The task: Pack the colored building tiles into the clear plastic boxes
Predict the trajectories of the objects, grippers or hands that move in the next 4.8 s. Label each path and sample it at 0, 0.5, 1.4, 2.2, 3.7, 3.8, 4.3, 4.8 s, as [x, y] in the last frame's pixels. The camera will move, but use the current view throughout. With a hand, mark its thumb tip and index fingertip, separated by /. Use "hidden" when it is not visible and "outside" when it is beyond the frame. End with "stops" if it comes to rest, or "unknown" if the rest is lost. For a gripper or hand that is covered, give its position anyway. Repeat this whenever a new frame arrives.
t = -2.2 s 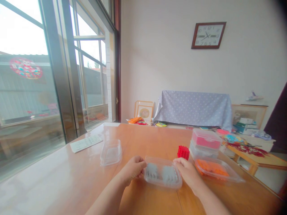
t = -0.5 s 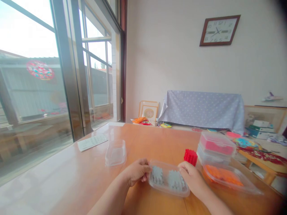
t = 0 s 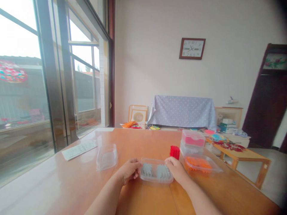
clear box of gray tiles: [156, 171] [153, 168] [192, 158] [200, 155] [201, 159] stops
clear plastic box: [107, 158] [107, 158] [107, 158] [107, 158] [107, 158] [107, 158] [106, 159] [120, 150]
clear plastic lid: [107, 155] [107, 155] [107, 155] [107, 155] [107, 155] [107, 155] [106, 154] [121, 146]
left hand: [143, 165]/[141, 168] [143, 163]/[139, 167] [187, 153]/[180, 155] [195, 155]/[190, 153] [164, 157]/[163, 154] [153, 156]/[153, 154] [116, 161]/[115, 157] [121, 157]/[124, 155]
right hand: [167, 162]/[165, 165] [169, 161]/[169, 172] unknown

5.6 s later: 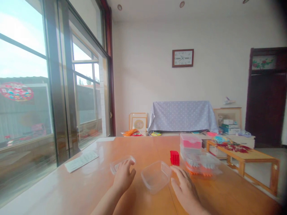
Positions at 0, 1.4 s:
clear plastic box: [157, 177] [136, 173]
left hand: [133, 171]/[136, 167] [122, 160]/[124, 160]
right hand: [175, 181]/[172, 169] [157, 178]/[153, 169]

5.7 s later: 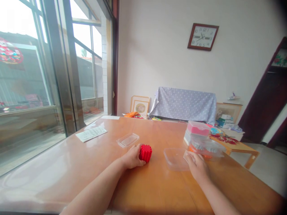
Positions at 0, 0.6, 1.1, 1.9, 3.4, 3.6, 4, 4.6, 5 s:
clear plastic box: [178, 159] [165, 158] stops
left hand: [145, 163]/[146, 149] [145, 167]/[144, 146] [145, 168]/[143, 145] [145, 168]/[144, 145] [139, 142]/[138, 141] [133, 139]/[135, 140] [135, 142]/[138, 143] [139, 146]/[139, 144] [138, 146]/[139, 144]
right hand: [187, 155]/[187, 154] [174, 152]/[174, 152] [174, 154]/[173, 152] [174, 153]/[174, 151] [178, 150]/[175, 149] [178, 150]/[176, 148] [166, 145]/[165, 140] [150, 156]/[149, 152] [154, 151]/[152, 145]

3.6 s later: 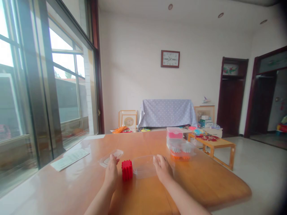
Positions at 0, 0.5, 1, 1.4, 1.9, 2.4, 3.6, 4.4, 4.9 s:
red tile: hidden hidden hidden [129, 159] [138, 170] [138, 171] [138, 175] [138, 175] hidden
red tile: hidden hidden hidden hidden hidden hidden [122, 165] [136, 167] [136, 169]
left hand: [112, 157]/[117, 157] [114, 159]/[119, 160] [119, 163]/[120, 161] [119, 162]/[120, 161] [118, 163]/[120, 161] [119, 163]/[121, 162] [120, 167]/[121, 163] stops
right hand: [156, 158]/[156, 157] [142, 156]/[142, 151] [129, 171]/[128, 167] [133, 165]/[131, 159] [144, 172]/[142, 168] [142, 170]/[145, 172] [131, 172]/[128, 162] [144, 173]/[143, 168] [145, 170]/[145, 169]

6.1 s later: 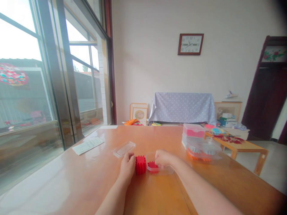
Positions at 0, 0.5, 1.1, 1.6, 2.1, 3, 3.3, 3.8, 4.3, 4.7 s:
red tile: hidden hidden hidden [139, 158] [149, 155] [149, 168] [149, 168] [149, 168] hidden hidden
red tile: hidden hidden hidden hidden hidden hidden hidden [140, 159] [147, 163] [151, 166]
right hand: [157, 166]/[159, 167] [157, 166]/[159, 167] [156, 163]/[159, 167] [145, 166]/[139, 155] [154, 161]/[150, 155] [155, 162]/[152, 160] [147, 163]/[144, 154] [146, 165]/[144, 155] unknown

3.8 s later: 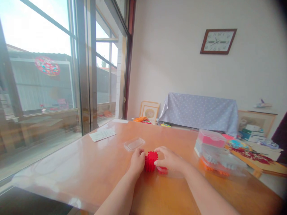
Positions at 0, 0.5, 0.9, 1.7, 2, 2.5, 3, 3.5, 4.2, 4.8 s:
red tile: [152, 156] [158, 162] [162, 165] [162, 165] hidden hidden hidden hidden hidden hidden
red tile: hidden hidden hidden [156, 154] [163, 161] [161, 164] hidden hidden hidden hidden
red tile: hidden hidden hidden hidden hidden hidden [151, 159] [158, 155] [162, 162] [162, 162]

